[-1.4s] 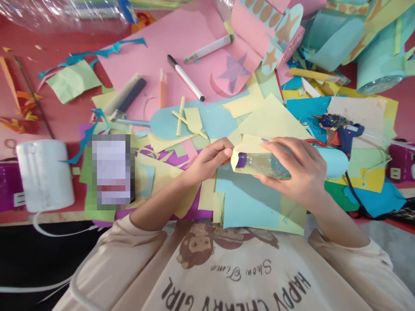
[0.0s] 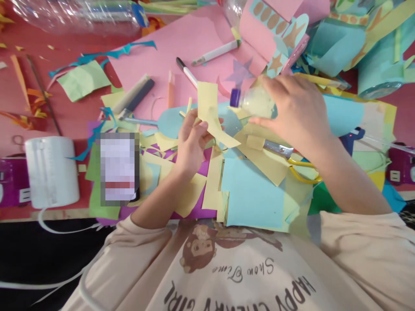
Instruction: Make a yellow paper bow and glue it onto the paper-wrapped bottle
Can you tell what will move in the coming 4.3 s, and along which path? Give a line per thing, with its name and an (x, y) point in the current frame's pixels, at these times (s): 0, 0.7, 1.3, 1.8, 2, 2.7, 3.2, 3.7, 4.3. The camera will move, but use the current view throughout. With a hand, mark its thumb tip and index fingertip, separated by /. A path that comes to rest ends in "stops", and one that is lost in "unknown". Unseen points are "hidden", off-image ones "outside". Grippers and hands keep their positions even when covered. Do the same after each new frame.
plastic bottle wrapped in blue paper: (298, 109) (240, 61) stops
yellow paper strip: (211, 117) (231, 141) (231, 142) (234, 147) (233, 147) (244, 132) (244, 132) (244, 132) (244, 136)
white marker with black tip: (191, 77) (194, 83) (260, 115) (280, 122) (283, 117) (305, 108) (270, 145) (272, 139) (291, 124)
black marker cap: (180, 63) (180, 62) (242, 90) (266, 104) (268, 100) (269, 98) (244, 146) (232, 134) (218, 119)
scissors with red and yellow handles: (290, 154) (290, 154) (290, 154) (293, 146) (298, 141) stops
left hand: (209, 123)/(209, 114) (234, 146)/(225, 130) (240, 148)/(224, 109) (237, 147)/(224, 111) (237, 146)/(226, 113) (236, 132)/(236, 103) (247, 147)/(251, 140) (243, 142)/(244, 128) (246, 155)/(247, 126)
right hand: (249, 122)/(259, 82) (188, 84)/(191, 67) (268, 132)/(254, 133) (278, 139)/(273, 135) (282, 134)/(276, 130) (314, 104)/(302, 112) (258, 144)/(257, 146) (267, 134)/(264, 138) (278, 119)/(275, 123)

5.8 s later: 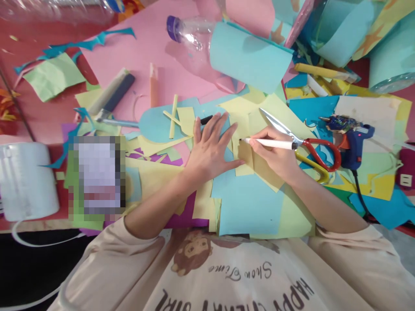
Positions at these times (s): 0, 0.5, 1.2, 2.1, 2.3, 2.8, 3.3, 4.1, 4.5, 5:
white marker with black tip: (270, 143) (268, 146) (265, 149) (271, 147) (277, 144) (270, 142) (274, 144) (277, 146) (274, 148) (290, 131)
right hand: (250, 142)/(253, 146) (247, 144)/(249, 148) (245, 150)/(248, 154) (250, 151)/(256, 156) (255, 146)/(262, 152) (250, 141)/(252, 145) (253, 140)/(259, 147) (255, 146)/(262, 153) (255, 150)/(261, 156) (271, 128)/(274, 136)

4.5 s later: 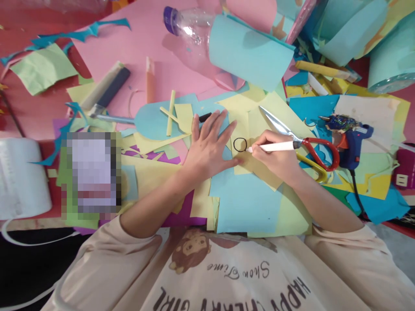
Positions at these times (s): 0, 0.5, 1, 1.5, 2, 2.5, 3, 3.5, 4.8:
white marker with black tip: (274, 147) (290, 130) (280, 137) (272, 147) (268, 148) (265, 150) (264, 153) (264, 154) (267, 153)
left hand: (238, 158)/(239, 122) (241, 155)/(239, 124) (241, 162)/(243, 128) (238, 155)/(237, 120) (238, 156)/(239, 120) (229, 141)/(239, 121) (231, 141)/(238, 122) (234, 143)/(236, 121) (234, 143)/(236, 121)
right hand: (253, 149)/(260, 155) (271, 127)/(274, 134) (263, 129)/(261, 128) (250, 141)/(258, 149) (247, 142)/(256, 150) (245, 146)/(253, 152) (243, 152)/(251, 157) (243, 154)/(255, 160) (248, 156)/(263, 162)

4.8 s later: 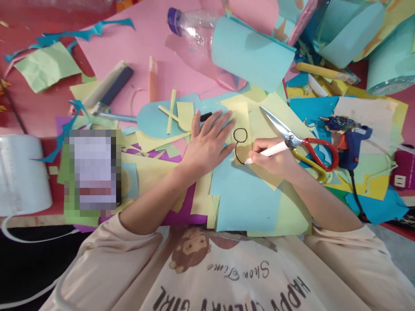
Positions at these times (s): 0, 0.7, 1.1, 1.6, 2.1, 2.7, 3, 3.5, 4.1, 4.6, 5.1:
yellow paper strip: (241, 135) (238, 135) (238, 135) (238, 135) (238, 135) (238, 135) (238, 135) (238, 135) (245, 150) (244, 157) (245, 160)
white marker with black tip: (268, 153) (282, 139) (274, 145) (273, 146) (276, 146) (275, 147) (272, 151) (293, 132) (289, 131) (277, 134) (270, 142)
left hand: (235, 143)/(237, 121) (238, 148)/(238, 120) (238, 152)/(239, 122) (238, 151)/(239, 122) (238, 152)/(239, 122) (240, 152)/(239, 122) (240, 152)/(238, 121) (239, 152)/(238, 122) (236, 174)/(248, 157) (236, 183)/(246, 158) (236, 189)/(248, 162)
right hand: (249, 155)/(263, 162) (263, 132)/(263, 142) (253, 140)/(261, 149) (253, 141)/(266, 150) (258, 141)/(269, 150) (257, 147)/(269, 155) (254, 153)/(267, 158) (275, 125)/(280, 137) (265, 121)/(266, 132) (253, 129)/(261, 138) (247, 141)/(263, 149)

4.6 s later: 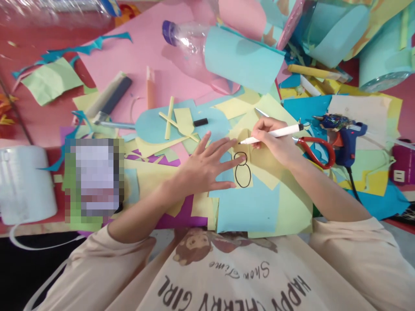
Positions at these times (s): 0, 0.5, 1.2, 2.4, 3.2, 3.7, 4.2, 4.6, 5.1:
white marker with black tip: (272, 135) (265, 143) (263, 145) (261, 144) (265, 139) (269, 137) (272, 137) (274, 137) (276, 137)
right hand: (248, 131)/(257, 139) (243, 143)/(259, 149) (242, 148)/(256, 153) (240, 144)/(247, 148) (243, 136)/(253, 142) (247, 132)/(259, 142) (250, 130)/(264, 141) (254, 130)/(267, 140) (257, 134)/(272, 140)

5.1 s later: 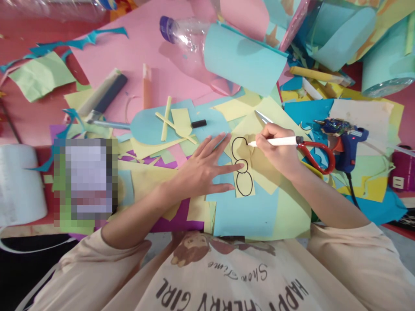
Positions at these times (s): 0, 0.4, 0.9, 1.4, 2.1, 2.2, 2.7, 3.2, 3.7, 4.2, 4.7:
white marker with black tip: (276, 142) (276, 143) (274, 146) (272, 149) (293, 132) (290, 131) (275, 123) (271, 136) (259, 142) (257, 143) (206, 103)
black marker cap: (199, 124) (199, 124) (199, 124) (199, 124) (199, 124) (199, 124) (211, 130) (230, 136) (224, 142) (218, 144) (180, 115)
left hand: (232, 185)/(244, 167) (233, 186)/(244, 166) (233, 186)/(245, 167) (233, 187)/(243, 168) (230, 179)/(240, 165) (218, 158)/(227, 149) (212, 133)/(215, 129) (230, 139)/(233, 136) (226, 142)/(230, 139) (229, 143)/(226, 142) (175, 104)/(168, 89)
right hand: (257, 137)/(272, 145) (257, 140)/(271, 148) (255, 144)/(270, 151) (254, 149)/(269, 155) (276, 118)/(279, 135) (275, 117)/(275, 128) (277, 117)/(267, 121) (266, 132)/(261, 134) (254, 143)/(249, 141) (248, 148)/(240, 134) (242, 149)/(242, 142)

